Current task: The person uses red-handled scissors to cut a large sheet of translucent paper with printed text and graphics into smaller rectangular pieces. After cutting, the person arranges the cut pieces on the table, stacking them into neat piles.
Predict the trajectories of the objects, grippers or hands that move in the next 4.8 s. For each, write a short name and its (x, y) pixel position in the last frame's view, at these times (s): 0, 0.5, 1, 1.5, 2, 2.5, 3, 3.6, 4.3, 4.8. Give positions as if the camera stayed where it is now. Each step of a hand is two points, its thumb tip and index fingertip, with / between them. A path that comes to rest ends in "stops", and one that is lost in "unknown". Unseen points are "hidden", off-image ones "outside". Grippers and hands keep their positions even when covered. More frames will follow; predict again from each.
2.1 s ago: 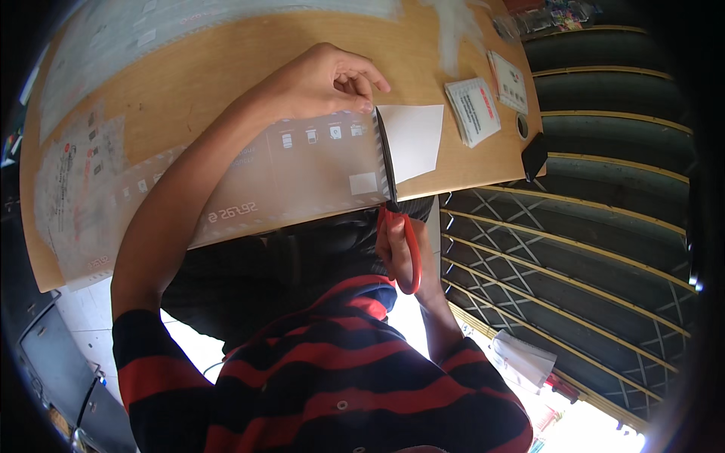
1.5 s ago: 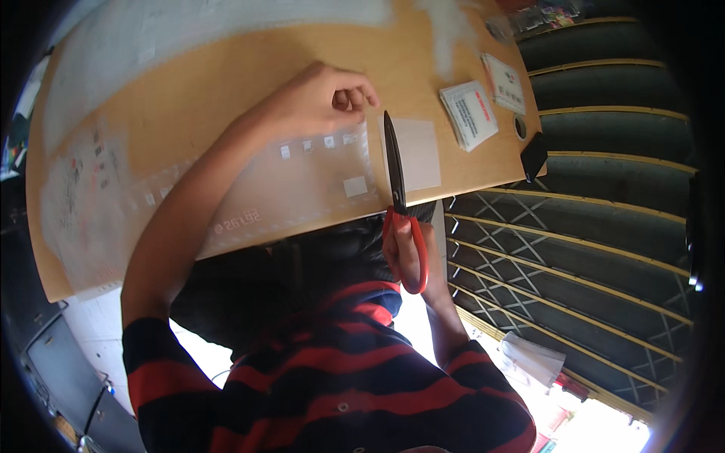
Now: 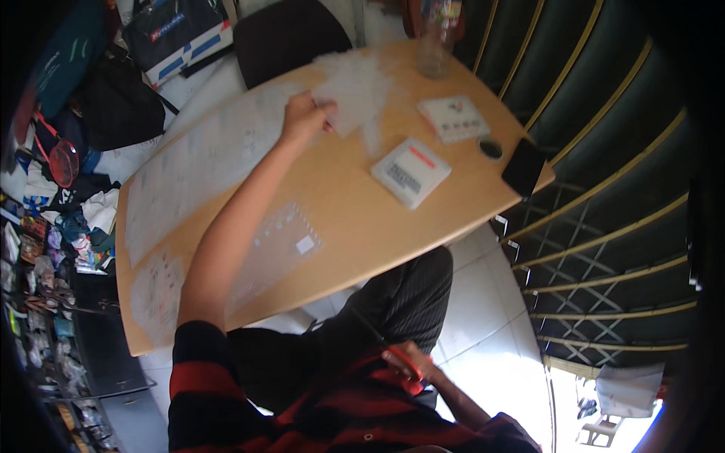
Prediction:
red-handled scissors: (389, 348) (396, 350) (374, 363) (367, 342) (345, 327) (342, 328) (337, 325) (332, 319) (333, 319) (343, 319)
long translucent printed sheet: (252, 260) (252, 260) (251, 265) (258, 245) (276, 259) (271, 258) (270, 263) stops
left hand: (336, 103)/(336, 105) (286, 184)/(282, 168) (278, 265)/(256, 219) (284, 233)/(281, 196) (296, 215)/(295, 210) (285, 211)/(280, 208) (291, 216)/(285, 214) stops
right hand: (383, 352)/(393, 367) (396, 356)/(400, 366) (374, 382)/(375, 377) (359, 371)/(376, 360) (330, 349)/(359, 352) (322, 350)/(354, 351) (320, 349)/(348, 350) (313, 337)/(341, 344) (314, 336)/(341, 344) (325, 333)/(345, 346)

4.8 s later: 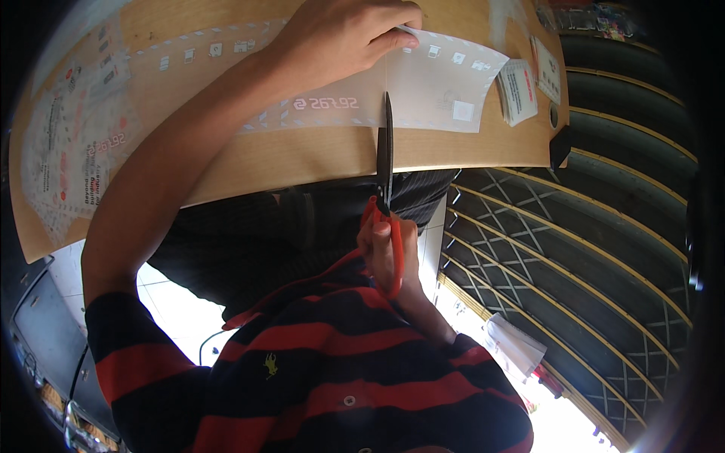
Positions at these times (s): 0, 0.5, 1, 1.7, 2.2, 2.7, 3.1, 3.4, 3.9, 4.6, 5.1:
red-handled scissors: (384, 203) (383, 192) (387, 189) (389, 184) (390, 179) (392, 179) (390, 180) (389, 178) (389, 178) (428, 177) (488, 156)
long translucent printed sheet: (319, 91) (326, 86) (313, 92) (317, 98) (317, 103) (319, 116) (307, 122) (294, 124) (272, 130) (261, 134) (303, 98)
left hand: (409, 41)/(404, 30) (407, 48)/(406, 30) (371, 63)/(362, 57) (385, 68)/(371, 61) (391, 76)/(373, 67) (389, 94)/(372, 81) (386, 96)/(370, 85) (386, 99)/(370, 91) (378, 105)/(357, 94) (407, 117)/(400, 106) (371, 70)/(356, 59)
right hand: (366, 220)/(365, 235) (379, 213)/(369, 225) (375, 218)/(376, 218) (375, 216)/(374, 214) (375, 212)/(376, 211) (379, 211)/(376, 212) (385, 212)/(375, 214) (388, 207)/(375, 216) (397, 201)/(376, 223) (390, 194)/(388, 198) (461, 157)/(455, 166)

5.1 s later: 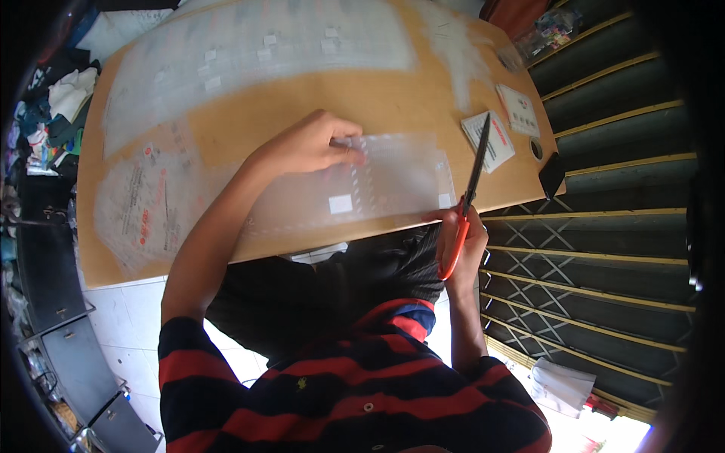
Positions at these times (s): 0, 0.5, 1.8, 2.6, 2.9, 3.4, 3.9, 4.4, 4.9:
red-handled scissors: (466, 204) (391, 286) (377, 266) (378, 264) (377, 264) (375, 263) (374, 253) (374, 249) (376, 246)
left hand: (363, 161)/(354, 154) (360, 145)/(350, 140) (367, 149)/(349, 146) (365, 148)/(347, 145) (363, 148)/(346, 146) (364, 147)/(347, 146) (364, 148)/(346, 148) (368, 155)/(350, 154) (367, 146)/(357, 150)
right hand: (442, 210)/(443, 219) (387, 304)/(383, 307) (358, 282)/(374, 288) (360, 278)/(376, 288) (358, 280)/(374, 288) (356, 279)/(373, 290) (353, 268)/(371, 279) (352, 263)/(371, 274) (354, 260)/(373, 271)

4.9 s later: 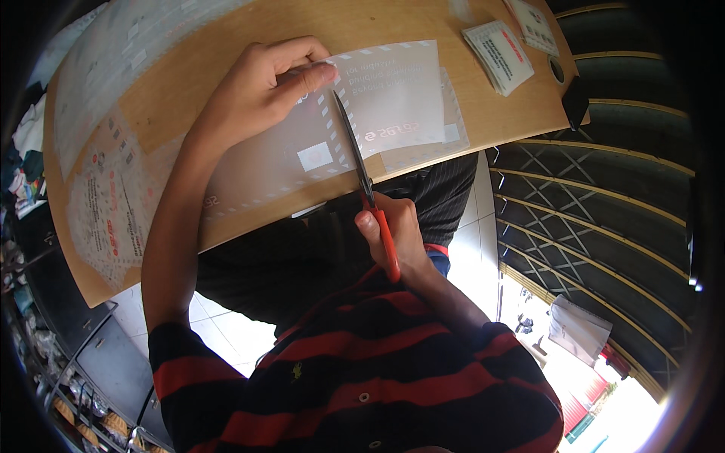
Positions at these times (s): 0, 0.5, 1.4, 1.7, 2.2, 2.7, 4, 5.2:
red-handled scissors: (369, 195) (368, 194) (371, 192) (372, 191) (371, 189) (368, 190) (462, 166) (90, 120)
long translucent printed sheet: (285, 144) (282, 147) (278, 159) (267, 166) (253, 175) (243, 179) (246, 149) (264, 158)
translucent paper piece with icons: (431, 127) (431, 127) (431, 127) (431, 127) (431, 127) (431, 127) (427, 143) (83, 176)
translucent paper piece with text and logo: hidden hidden hidden hidden (391, 124) (391, 124) (418, 144) (100, 163)
left hand: (333, 73)/(323, 80) (325, 77)/(310, 85) (329, 92)/(312, 100) (330, 98)/(317, 106) (334, 103)/(325, 106) (334, 109)/(330, 110) (319, 74)/(316, 71) (335, 67)/(325, 66)
right hand: (343, 218)/(370, 223) (342, 217)/(366, 224) (347, 212)/(371, 226) (347, 211)/(369, 227) (355, 206)/(370, 230) (365, 199)/(372, 235) (458, 173)/(462, 147) (88, 151)/(112, 146)

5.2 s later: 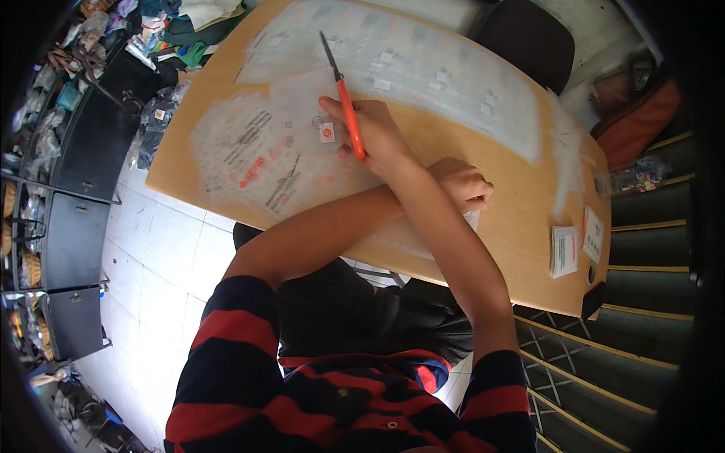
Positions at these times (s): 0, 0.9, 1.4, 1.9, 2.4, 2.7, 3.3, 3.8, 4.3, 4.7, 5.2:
red-handled scissors: (340, 84) (523, 239) (529, 239) (479, 329) (461, 323) (463, 318) (459, 316) (458, 315) (461, 310) (462, 310) (463, 305)
long translucent printed sheet: (397, 226) (411, 219) (423, 219) (416, 227) (417, 229) stops
left hand: (482, 208)/(476, 202) (509, 212)/(512, 205) (492, 214)/(485, 203) (480, 209)/(476, 202) (481, 221)/(480, 209) (482, 220)/(480, 208) (482, 219)/(480, 208) (485, 219)/(484, 208) (483, 222)/(480, 211) (489, 223)/(479, 217) (492, 226)/(479, 223)
right hand: (318, 99)/(331, 118) (486, 249)/(496, 245) (497, 244)/(502, 250) (478, 347)/(456, 347) (458, 336)/(441, 341) (457, 328)/(441, 337) (449, 324)/(438, 335) (447, 324)/(435, 337) (451, 322)/(438, 334) (451, 321)/(441, 335) (454, 317)/(441, 328)

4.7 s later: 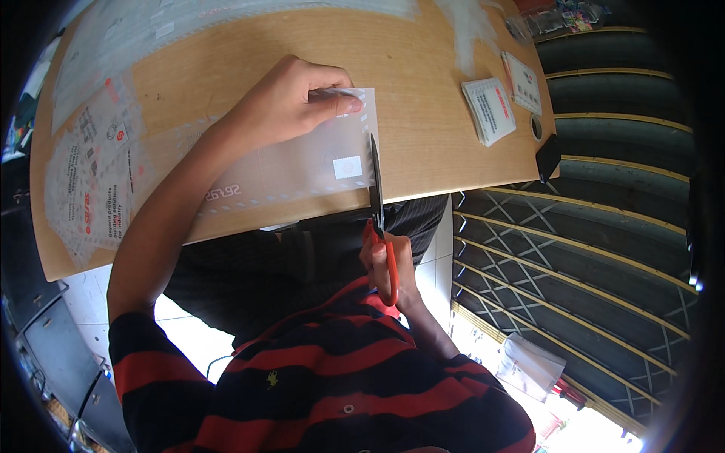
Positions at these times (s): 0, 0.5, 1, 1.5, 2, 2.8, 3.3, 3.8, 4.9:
red-handled scissors: (379, 223) (378, 217) (380, 214) (382, 214) (384, 211) (411, 187) (375, 158) (492, 33) (413, 97)
long translucent printed sheet: (265, 163) (266, 167) (267, 175) (269, 181) (268, 184) (253, 169) (238, 147) (248, 138) (263, 135)
thin translucent paper strip: hidden hidden hidden hidden hidden (386, 141) (389, 136) (473, 49) hidden
left hand: (356, 109)/(343, 107) (360, 112)/(344, 115) (370, 122)/(348, 126) (375, 130)/(352, 136) (372, 135)/(352, 139) (351, 108)/(339, 111) (325, 60)/(312, 70) (322, 72)/(312, 78) (335, 92)/(330, 83)
right hand: (367, 246)/(371, 258) (367, 241)/(368, 250) (376, 244)/(371, 250) (379, 244)/(368, 253) (378, 234)/(372, 253) (378, 211)/(390, 225) (375, 177)/(392, 161) (483, 46)/(493, 46) (373, 120)/(388, 126)

